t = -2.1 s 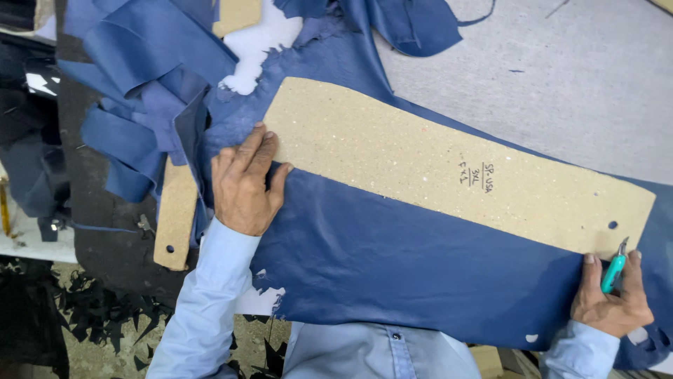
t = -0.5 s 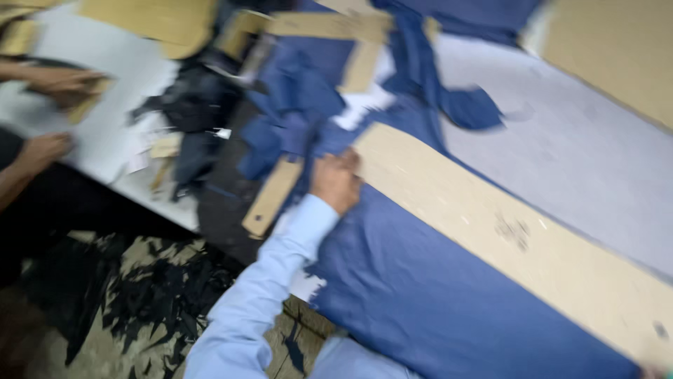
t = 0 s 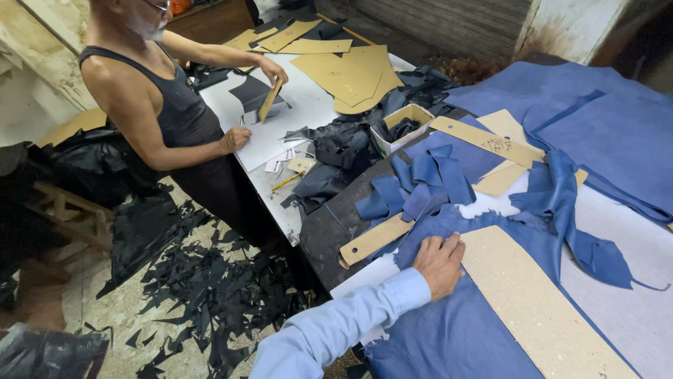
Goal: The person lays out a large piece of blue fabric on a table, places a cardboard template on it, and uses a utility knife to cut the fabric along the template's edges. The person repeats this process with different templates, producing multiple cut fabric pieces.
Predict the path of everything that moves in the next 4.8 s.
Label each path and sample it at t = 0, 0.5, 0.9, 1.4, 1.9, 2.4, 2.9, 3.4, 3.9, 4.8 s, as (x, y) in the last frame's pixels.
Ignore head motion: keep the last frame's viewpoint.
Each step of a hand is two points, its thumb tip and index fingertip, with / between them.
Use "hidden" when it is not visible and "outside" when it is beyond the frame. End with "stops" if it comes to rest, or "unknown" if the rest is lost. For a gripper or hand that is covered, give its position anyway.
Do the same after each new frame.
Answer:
long cardboard template marked SP-USA 3XL: (531, 311) outside stops
teal utility knife: hidden hidden outside outside (489, 364) (484, 366) (480, 363) (477, 366) (543, 333) (559, 321)
large blue leather sheet: (463, 337) (463, 337) (463, 337) (463, 337) (463, 337) (463, 337) outside outside stops
left hand: (468, 274)/(466, 238) (430, 308)/(422, 255) (469, 279)/(474, 260) (486, 283)/(497, 264) (451, 222)/(465, 214) (506, 235)/(507, 213) (572, 212)/(583, 199) (495, 245)/(497, 221) (495, 318)/(499, 274) (505, 345)/(488, 265)

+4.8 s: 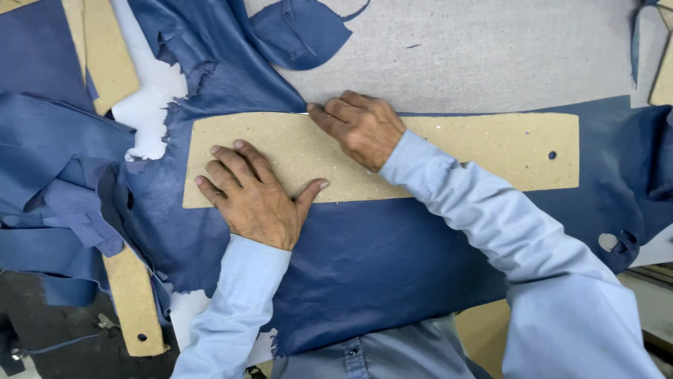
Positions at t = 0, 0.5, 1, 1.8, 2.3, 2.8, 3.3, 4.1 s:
teal utility knife: (328, 114) (423, 119) (484, 123) (581, 126) (566, 179) (562, 205) (596, 228) (244, 208)
left hand: (325, 184)/(234, 142) (345, 177)/(300, 133) (437, 240)/(428, 163) (433, 238)/(420, 159) (430, 238)/(420, 158) (426, 234)/(418, 155) (424, 230)/(419, 167) (234, 167)/(284, 102)
right hand: (337, 124)/(315, 106) (431, 124)/(416, 109) (481, 130)/(477, 114) (586, 133)/(581, 116) (565, 186)/(573, 168) (559, 217)/(568, 201) (590, 231)/(598, 218) (256, 211)/(243, 204)

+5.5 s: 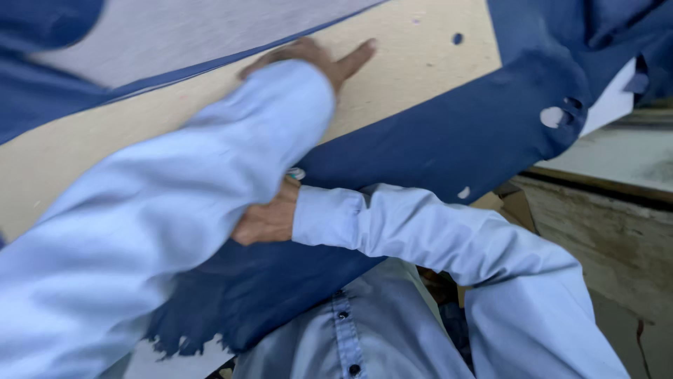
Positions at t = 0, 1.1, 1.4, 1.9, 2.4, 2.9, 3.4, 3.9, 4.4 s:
long cardboard template marked SP-USA 3XL: (216, 105) (216, 105) (216, 105) (216, 105) (216, 105) (216, 105) (216, 105) (287, 76) (367, 92)
teal utility knife: hidden (526, 71) (487, 119) (68, 126) (17, 137) outside (402, 85) (400, 37) (425, 51)
left hand: (303, 119)/(364, 46) (261, 102)/(329, 61) (230, 159)/(222, 114) (263, 187)/(157, 153) (280, 191)/(190, 155) (265, 189)/(164, 157) (177, 174)/(53, 166) (123, 171)/(22, 160) (103, 149)/(28, 143)
right hand: (247, 227)/(224, 207) (532, 81)/(531, 64) (476, 115)/(481, 105) (102, 158)/(61, 164) (94, 209)/(52, 225) (3, 55)/outside (366, 81)/(375, 30) (371, 78)/outside (396, 96)/(408, 12)

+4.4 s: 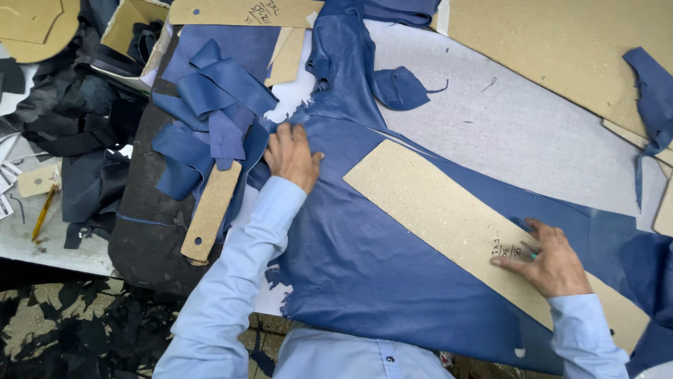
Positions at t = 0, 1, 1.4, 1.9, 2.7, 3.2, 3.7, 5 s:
long cardboard template marked SP-USA 3XL: (484, 242) (563, 208) stops
teal utility knife: (532, 251) (529, 291) (477, 250) (621, 249) (415, 211) (434, 186) (579, 105) hidden
large blue leather sheet: (405, 284) (405, 284) (406, 293) (419, 298) (402, 294) (401, 290) (404, 297) (376, 268)
long blue leather panel: (421, 174) (299, 187) (354, 203) (354, 203) (354, 203) (354, 203) (354, 203) (361, 193)
left hand: (322, 157)/(303, 130) (212, 103)/(205, 107) (381, 235)/(374, 186) (391, 246)/(380, 196) (393, 229)/(361, 173) (399, 231)/(362, 174) (400, 227)/(364, 173) (208, 127)/(209, 115)
right hand: (496, 262)/(531, 223) (509, 273)/(531, 260) (470, 239)/(478, 233) (597, 228)/(603, 226) (397, 207)/(410, 200) (407, 184)/(409, 185) (553, 105)/(555, 102) (479, 208)/(488, 200)

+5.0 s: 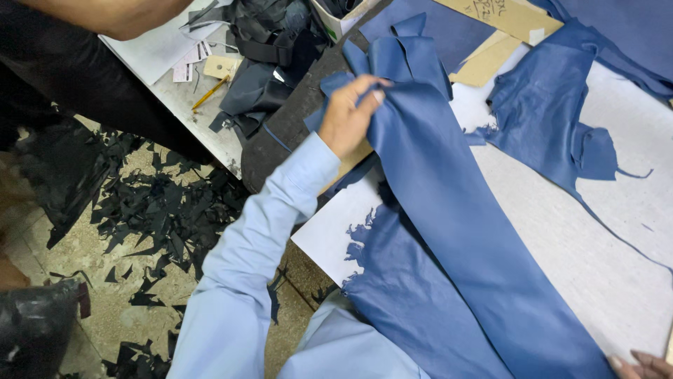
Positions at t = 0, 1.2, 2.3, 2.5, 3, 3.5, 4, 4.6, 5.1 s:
long blue leather panel: (478, 232) (472, 276) (652, 67) outside outside hidden hidden hidden hidden
left hand: (384, 94)/(389, 84) (427, 226)/(426, 210) unknown
right hand: (597, 324)/(613, 322) (482, 364)/(509, 353) (487, 358)/outside (491, 355)/outside outside outside outside outside outside

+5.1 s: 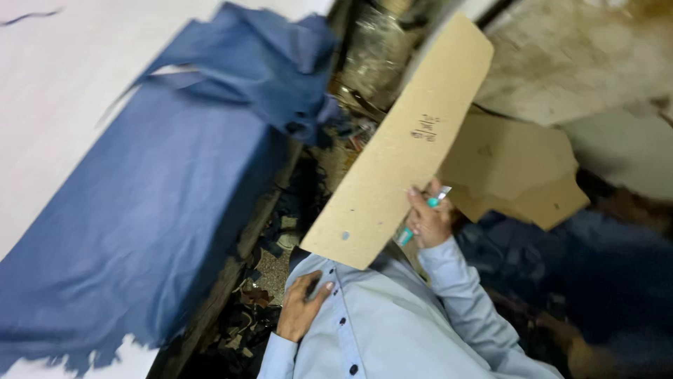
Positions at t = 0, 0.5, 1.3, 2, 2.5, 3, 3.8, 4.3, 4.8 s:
long cardboard template marked SP-USA 3XL: (410, 142) (526, 162) hidden hidden hidden hidden hidden hidden hidden
teal utility knife: (426, 213) (479, 206) (297, 30) outside outside outside outside outside (269, 37)
large blue leather sheet: (147, 216) (147, 216) (168, 202) (225, 186) (178, 158) (167, 159) (182, 145) (170, 154) (180, 132)
left hand: (332, 286)/(320, 273) (369, 287)/(353, 280) (98, 304)/(61, 321) outside outside (42, 317)/outside (173, 137)/(86, 141) outside (16, 247)/outside
right hand: (412, 188)/(418, 177) (493, 173)/(495, 176) (273, 40)/(287, 8) unknown

